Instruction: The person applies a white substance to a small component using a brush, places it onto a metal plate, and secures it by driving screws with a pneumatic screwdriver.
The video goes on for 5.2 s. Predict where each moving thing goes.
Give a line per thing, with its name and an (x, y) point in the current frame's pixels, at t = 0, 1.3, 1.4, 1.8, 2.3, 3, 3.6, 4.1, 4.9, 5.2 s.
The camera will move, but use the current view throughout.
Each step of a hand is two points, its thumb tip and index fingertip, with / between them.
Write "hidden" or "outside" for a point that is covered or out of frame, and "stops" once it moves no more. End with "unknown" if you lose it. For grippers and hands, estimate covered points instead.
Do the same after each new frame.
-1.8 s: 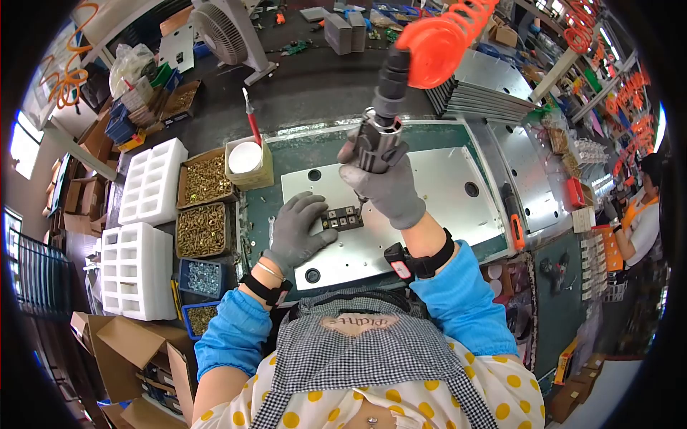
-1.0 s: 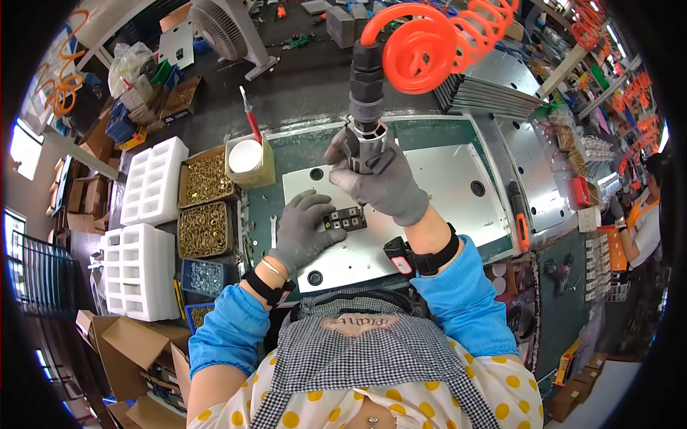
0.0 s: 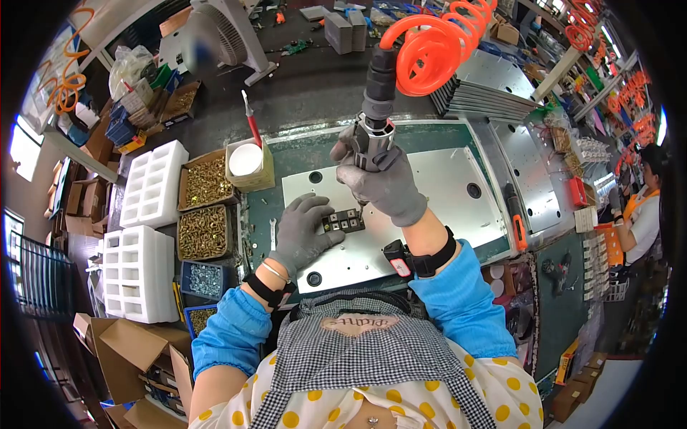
pneumatic screwdriver: (375, 133) (380, 131) (377, 134) (367, 123) (372, 142) (367, 146) (372, 141) (372, 141) (373, 137) (450, 130)
left hand: (338, 237)/(330, 211) (383, 180)/(407, 171) (383, 179)/(404, 172) (372, 174)/(373, 160) (310, 200)/(291, 179) (304, 220)/(297, 205) (306, 220)/(299, 207) stops
right hand: (342, 173)/(341, 151) (334, 178)/(338, 143) (331, 177)/(337, 140) (336, 178)/(346, 132) (339, 168)/(348, 145) (333, 169)/(342, 150) (339, 174)/(342, 153) (342, 180)/(338, 145) (343, 178)/(337, 139) (402, 148)/(409, 104)

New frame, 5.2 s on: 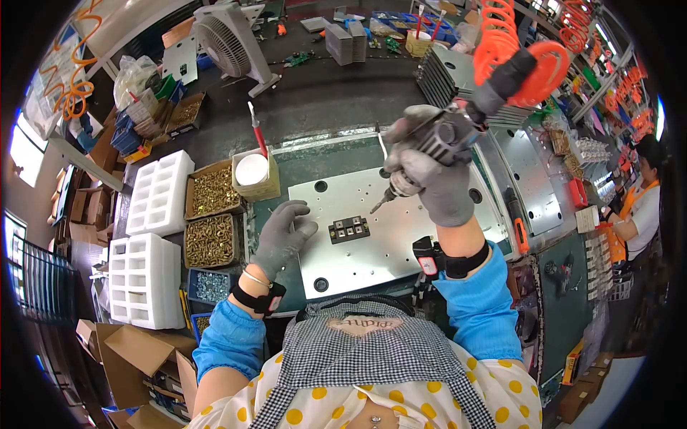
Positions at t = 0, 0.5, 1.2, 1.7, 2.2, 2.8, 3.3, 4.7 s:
pneumatic screwdriver: (448, 136) (506, 193) (522, 201) (518, 205) (499, 199) (490, 202) (462, 181) (409, 155)
left hand: (314, 227)/(308, 215) (353, 242)/(358, 219) (379, 211)/(362, 207) (370, 227)/(362, 219) (372, 230)/(366, 221) (375, 226)/(364, 216) (359, 243)/(348, 223) (359, 241)/(352, 221)
right hand: (403, 155)/(409, 113) (465, 196)/(480, 158) (485, 206)/(500, 170) (480, 209)/(494, 176) (460, 206)/(474, 173) (452, 207)/(466, 176) (419, 187)/(435, 155) (370, 180)/(372, 142)

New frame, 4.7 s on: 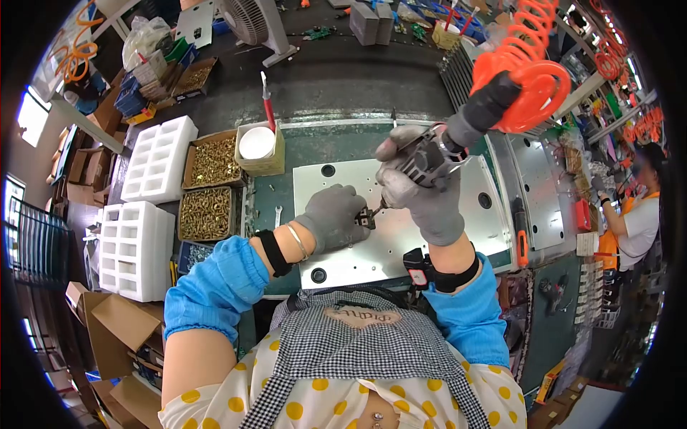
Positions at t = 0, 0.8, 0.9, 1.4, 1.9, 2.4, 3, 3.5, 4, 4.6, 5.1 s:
pneumatic screwdriver: (435, 157) (526, 188) (506, 186) (433, 197) (450, 219) (458, 227) (447, 222) (507, 222) (518, 233) (509, 215) (485, 195)
small brass screw: hidden (331, 187) (301, 193) hidden hidden hidden hidden hidden hidden hidden hidden
small brass screw: hidden hidden hidden hidden hidden hidden hidden (326, 224) (347, 234) (358, 227) hidden
left hand: (362, 234)/(357, 212) (327, 192)/(335, 186) (292, 194)/(308, 187) (268, 225)/(267, 216) (201, 208)/(195, 199) (199, 210)/(200, 203) (190, 199)/(189, 190) (319, 231)/(331, 218) (340, 239)/(355, 228) (348, 239)/(354, 214) (336, 238)/(333, 200)
right hand: (388, 177)/(396, 136) (487, 184)/(507, 140) (464, 186)/(482, 143) (409, 217)/(428, 154) (505, 213)/(461, 188) (485, 182)/(468, 202) (402, 247)/(414, 177) (465, 230)/(489, 161) (488, 238)/(514, 172) (481, 207)/(502, 169) (433, 189)/(467, 156)

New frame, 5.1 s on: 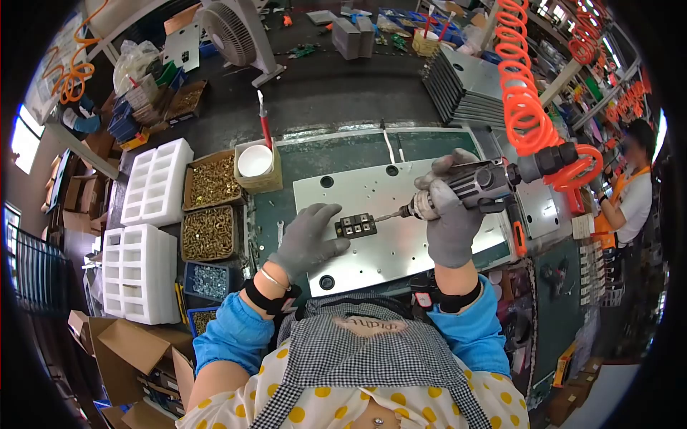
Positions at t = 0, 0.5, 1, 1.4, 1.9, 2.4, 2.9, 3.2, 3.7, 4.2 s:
pneumatic screwdriver: (478, 184) (488, 185) (496, 190) (490, 191) (493, 191) (498, 188) (460, 180) (414, 157) (400, 151) (402, 143)
small brass screw: hidden hidden hidden (339, 215) (351, 215) (366, 211) (371, 214) stops
left hand: (342, 243)/(335, 208) (309, 223)/(313, 200) (296, 197)/(300, 190) (329, 208)/(337, 200) (342, 206)/(344, 204) (358, 207)/(360, 197) (364, 245)/(375, 211) (344, 237)/(336, 199) (345, 243)/(338, 216) (344, 242)/(339, 215)
right hand: (431, 185)/(457, 152) (456, 183)/(471, 149) (466, 186)/(485, 150) (452, 191)/(475, 142) (462, 185)/(480, 149) (469, 180)/(489, 148) (414, 187)/(437, 154) (377, 177)/(386, 145) (364, 180)/(368, 144) (370, 175)/(375, 142)

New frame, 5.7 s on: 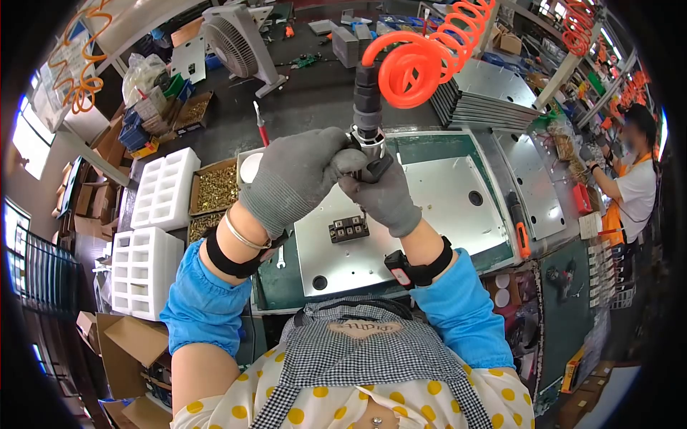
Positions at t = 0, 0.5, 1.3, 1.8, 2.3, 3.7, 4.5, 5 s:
left hand: (364, 160)/(343, 147) (289, 179)/(291, 188) (300, 223)/(301, 227) (308, 226)/(307, 228) (309, 227)/(307, 228) (310, 228)/(307, 228) (345, 182)/(350, 147) (377, 168)/(393, 159)

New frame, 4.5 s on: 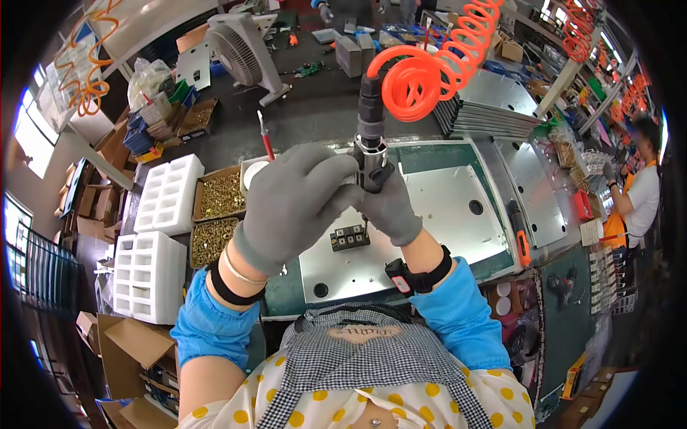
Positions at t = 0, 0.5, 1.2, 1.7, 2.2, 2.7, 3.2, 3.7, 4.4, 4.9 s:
pneumatic screwdriver: (371, 157) (373, 144) (366, 168) (369, 161) (372, 156) (375, 163) (387, 167) (389, 161) (430, 183) (418, 189)
left hand: (345, 192)/(349, 159) (376, 179)/(391, 170) (360, 188)/(341, 161) (314, 211)/(307, 198) (333, 239)/(330, 219) (344, 220)/(339, 193) (359, 193)/(351, 150) (324, 196)/(314, 172) (358, 251)/(351, 230) (361, 246)/(353, 231)
right hand: (343, 192)/(349, 160) (342, 195)/(350, 157) (343, 197)/(355, 161) (343, 185)/(352, 168) (343, 182)/(352, 165) (346, 185)/(357, 157) (347, 195)/(360, 156) (359, 186)/(361, 156) (392, 193)/(408, 162) (379, 207)/(384, 169)

